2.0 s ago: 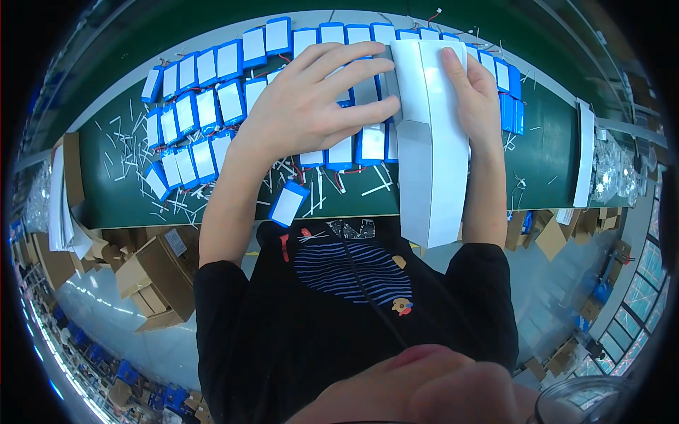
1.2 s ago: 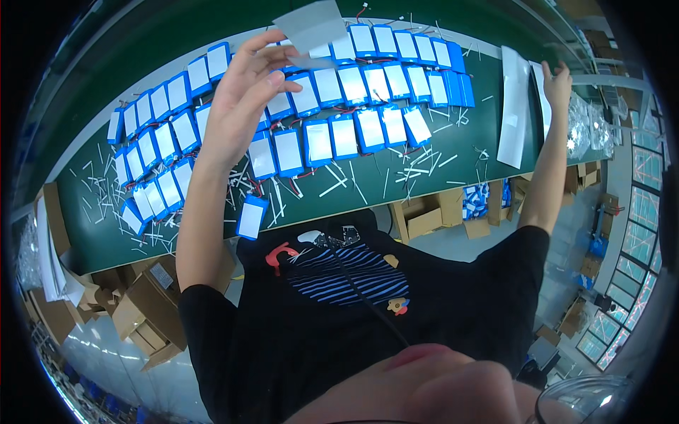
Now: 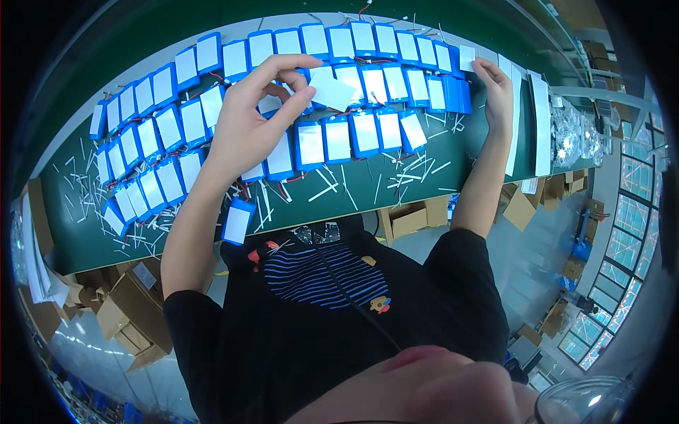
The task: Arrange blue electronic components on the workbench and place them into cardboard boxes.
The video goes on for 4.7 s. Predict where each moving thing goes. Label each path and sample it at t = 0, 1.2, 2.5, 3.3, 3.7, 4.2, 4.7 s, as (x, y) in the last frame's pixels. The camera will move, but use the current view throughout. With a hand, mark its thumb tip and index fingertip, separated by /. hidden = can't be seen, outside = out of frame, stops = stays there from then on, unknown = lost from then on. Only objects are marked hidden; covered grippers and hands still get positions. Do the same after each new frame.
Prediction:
white adhesive label: (335, 93) (349, 93) (457, 94) stops
white adhesive label: (321, 76) (338, 108) (335, 107) (339, 111) (363, 92) (491, 98) (471, 97)
left hand: (307, 96)/(318, 67) (315, 107)/(329, 72) (316, 109)/(333, 75) (319, 113)/(335, 76) (325, 114)/(338, 59) (295, 80)/(308, 36) (316, 104)/(326, 62)
right hand: (475, 63)/(472, 59) (398, 93)/(388, 75) (463, 81)/(460, 77) (457, 79)/(464, 72) (384, 109)/(385, 95) (504, 101)/(504, 94) (477, 88)/(472, 84)

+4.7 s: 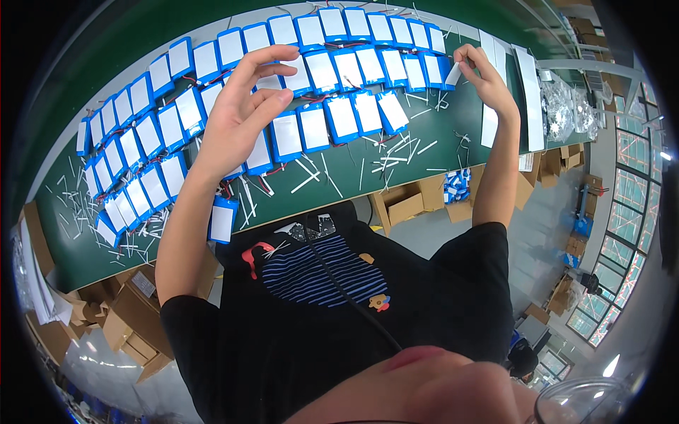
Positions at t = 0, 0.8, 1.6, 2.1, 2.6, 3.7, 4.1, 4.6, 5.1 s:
blue battery packs with white labels: (222, 220) (222, 220) (228, 239) (156, 201) (172, 187) (208, 167) (213, 165) (214, 163) (385, 211)
blue battery packs with white labels: (446, 72) hidden (444, 75) (443, 95) (369, 123) (421, 134) (459, 192) hidden hidden
left hand: (287, 93)/(293, 51) (260, 125)/(270, 88) (252, 229)/(238, 202) (176, 190)/(156, 168) (215, 192)/(184, 153) (246, 173)/(222, 134) (248, 175)/(240, 128) (239, 179)/(231, 133) (364, 242)/(380, 218)
right hand: (459, 64)/(454, 61) (446, 58)/(445, 48) (440, 89)/(440, 57) (438, 120)/(443, 79) (356, 140)/(355, 101) (392, 144)/(412, 107) (474, 198)/(469, 185) (379, 185)/(372, 184) (406, 201)/(390, 194)

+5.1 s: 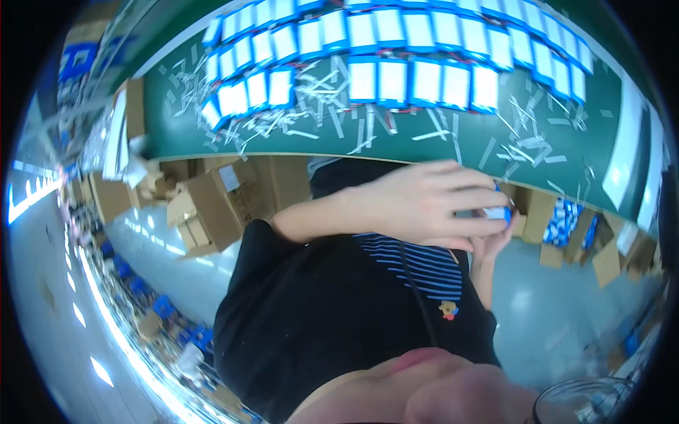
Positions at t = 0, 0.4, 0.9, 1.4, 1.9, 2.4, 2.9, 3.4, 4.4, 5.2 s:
blue battery packs with white labels: (212, 114) (228, 101) (233, 107) (247, 113) (239, 109) (229, 116) (493, 242) (518, 229) hidden hidden
blue battery packs with white labels: (484, 89) (484, 89) (469, 89) (453, 94) (459, 92) (485, 126) (517, 230) (510, 209) hidden hidden
blue battery packs with white labels: hidden (276, 85) (276, 85) (276, 85) (276, 85) (276, 85) (276, 85) (291, 81) (232, 62) (186, 41)
blue battery packs with white labels: hidden hidden hidden hidden hidden hidden hidden (281, 38) (276, 51) (266, 61)
left hand: (466, 225)/(492, 207) (261, 112)/(232, 81) (267, 122)/(240, 83) (271, 128)/(246, 90) (263, 127)/(233, 92) (232, 172)/(226, 70) (476, 241)/(506, 217) (312, 95)/(298, 59) (269, 67)/(248, 30) (229, 39)/(199, 13)
right hand: (515, 215)/(503, 200) (528, 224)/(526, 220) (455, 123)/(467, 73) (431, 120)/(450, 69) (440, 117)/(458, 65) (545, 117)/(492, 65) (527, 243)/(518, 203) (532, 235)/(523, 218) (273, 60)/(271, 25) (265, 75)/(268, 39)

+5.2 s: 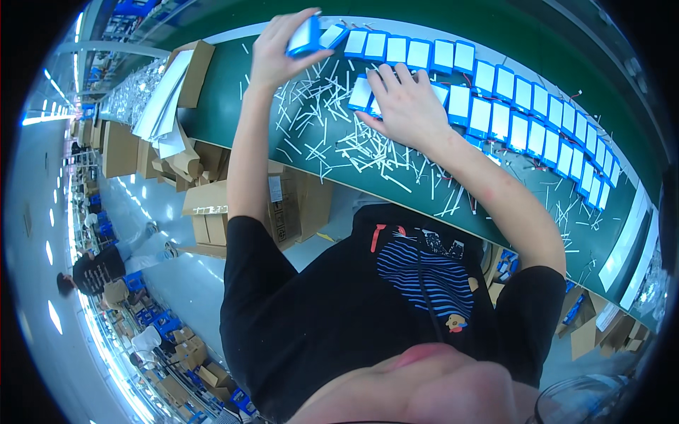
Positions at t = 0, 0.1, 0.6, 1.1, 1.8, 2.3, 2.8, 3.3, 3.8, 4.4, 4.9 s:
blue battery packs with white labels: (303, 37) (335, 31) (360, 43) (352, 25) (558, 306) (520, 280) hidden hidden hidden hidden hidden
blue battery packs with white labels: (368, 95) (365, 102) (396, 76) (532, 139) (574, 295) (516, 285) hidden hidden hidden hidden hidden
blue battery packs with white labels: (477, 168) (477, 168) (477, 168) (477, 168) (477, 168) (477, 168) (480, 181) (463, 176) (449, 104) (433, 109) (487, 122)
blue battery packs with white labels: hidden hidden hidden hidden hidden hidden (605, 197) (590, 190) (605, 191) (579, 189) (544, 150)
left hand: (337, 56)/(322, 14) (358, 52)/(354, 12) (366, 58)/(374, 27) (369, 45)/(363, 9) (542, 302)/(569, 316) (498, 323)/(519, 330) (479, 204)/(500, 168) (466, 201)/(482, 155) (450, 130)/(464, 85) (444, 133)/(459, 89) (492, 141)/(509, 107)
right hand: (360, 107)/(376, 74) (362, 112)/(374, 77) (386, 88)/(391, 67) (559, 123)/(511, 101) (569, 308)/(567, 273) (523, 294)/(525, 281) (572, 311)/(575, 305) (572, 186)/(591, 170) (577, 183)/(599, 163) (556, 193)/(577, 165) (524, 156)/(540, 121)

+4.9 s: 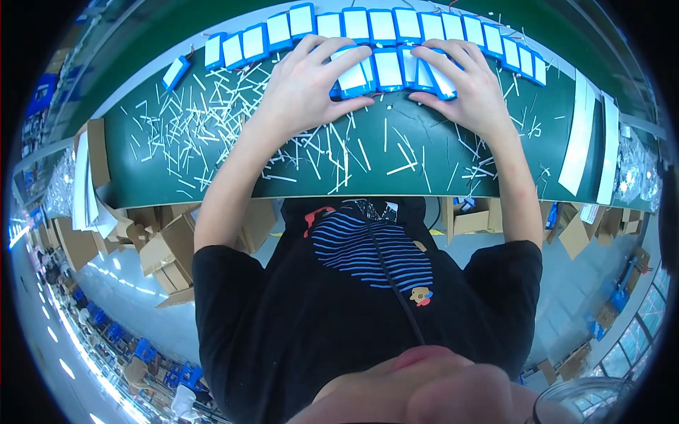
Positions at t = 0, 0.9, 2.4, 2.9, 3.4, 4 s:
blue battery packs with white labels: (353, 72) (364, 75) (333, 66) (522, 258) (477, 220) (477, 217)
blue battery packs with white labels: (437, 74) (439, 71) (521, 104) (509, 256) (483, 197) hidden
left hand: (371, 88)/(375, 45) (356, 89)/(377, 56) (356, 104)/(349, 38) (499, 260)/(539, 253) (458, 231)/(487, 218) (474, 235)/(498, 230)
right hand: (419, 88)/(421, 45) (432, 85)/(424, 48) (518, 89)/(522, 69) (519, 249)/(515, 224) (489, 199)/(472, 184) (488, 224)/(484, 204)

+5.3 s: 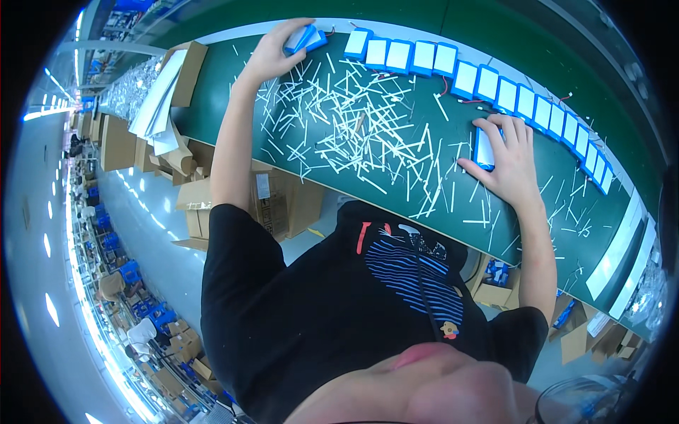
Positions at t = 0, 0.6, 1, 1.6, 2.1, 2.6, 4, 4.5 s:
blue battery packs with white labels: (304, 40) (332, 30) (334, 41) (330, 38) (329, 40) (373, 51) (375, 55) (376, 58)
blue battery packs with white labels: (486, 146) (486, 149) (486, 148) (487, 150) (487, 149) (495, 151) (457, 40) (420, 64)
left hand: (313, 47)/(308, 21) (337, 29)/(342, 19) (336, 19)/(335, 15) (339, 46)/(341, 20) (331, 52)/(343, 23) (386, 75)/(397, 39) (380, 78)/(382, 41) (388, 78)/(378, 36)
right hand: (464, 157)/(480, 123) (464, 157)/(476, 124) (463, 160)/(475, 126) (467, 158)/(477, 125) (465, 159)/(477, 127) (468, 169)/(486, 121) (432, 39)/(438, 20) (424, 31)/(410, 39)

